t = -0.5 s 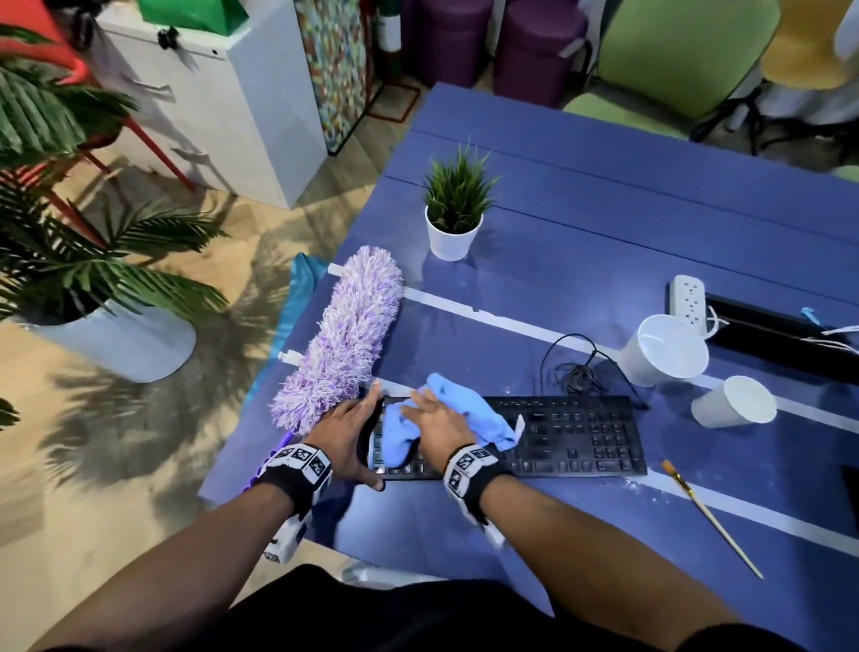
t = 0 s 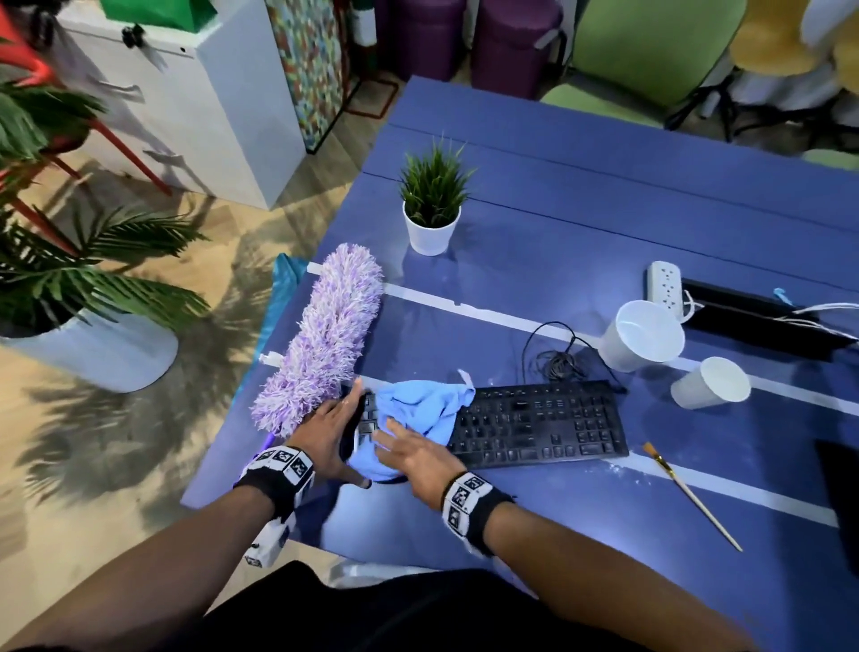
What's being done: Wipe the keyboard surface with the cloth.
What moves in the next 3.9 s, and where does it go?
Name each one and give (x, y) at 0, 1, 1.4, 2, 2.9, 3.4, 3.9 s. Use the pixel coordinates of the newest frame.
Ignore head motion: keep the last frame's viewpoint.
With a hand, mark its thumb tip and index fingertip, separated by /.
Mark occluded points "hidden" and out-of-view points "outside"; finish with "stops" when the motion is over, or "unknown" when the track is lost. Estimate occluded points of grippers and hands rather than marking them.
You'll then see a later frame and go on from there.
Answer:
blue cloth: (413, 417) (398, 435) (557, 424) (423, 402) (637, 322) (650, 328) (643, 334)
left hand: (371, 482)/(356, 377) (371, 484)/(364, 384) (375, 485)/(363, 385) (374, 487)/(362, 384) (379, 464)/(375, 369) (379, 468)/(365, 368) (385, 459)/(390, 367)
right hand: (412, 465)/(382, 458) (415, 469)/(402, 471) (563, 462)/(554, 454) (442, 438)/(419, 422) (617, 329)/(627, 324) (602, 337)/(622, 326) (696, 540)/(702, 530)

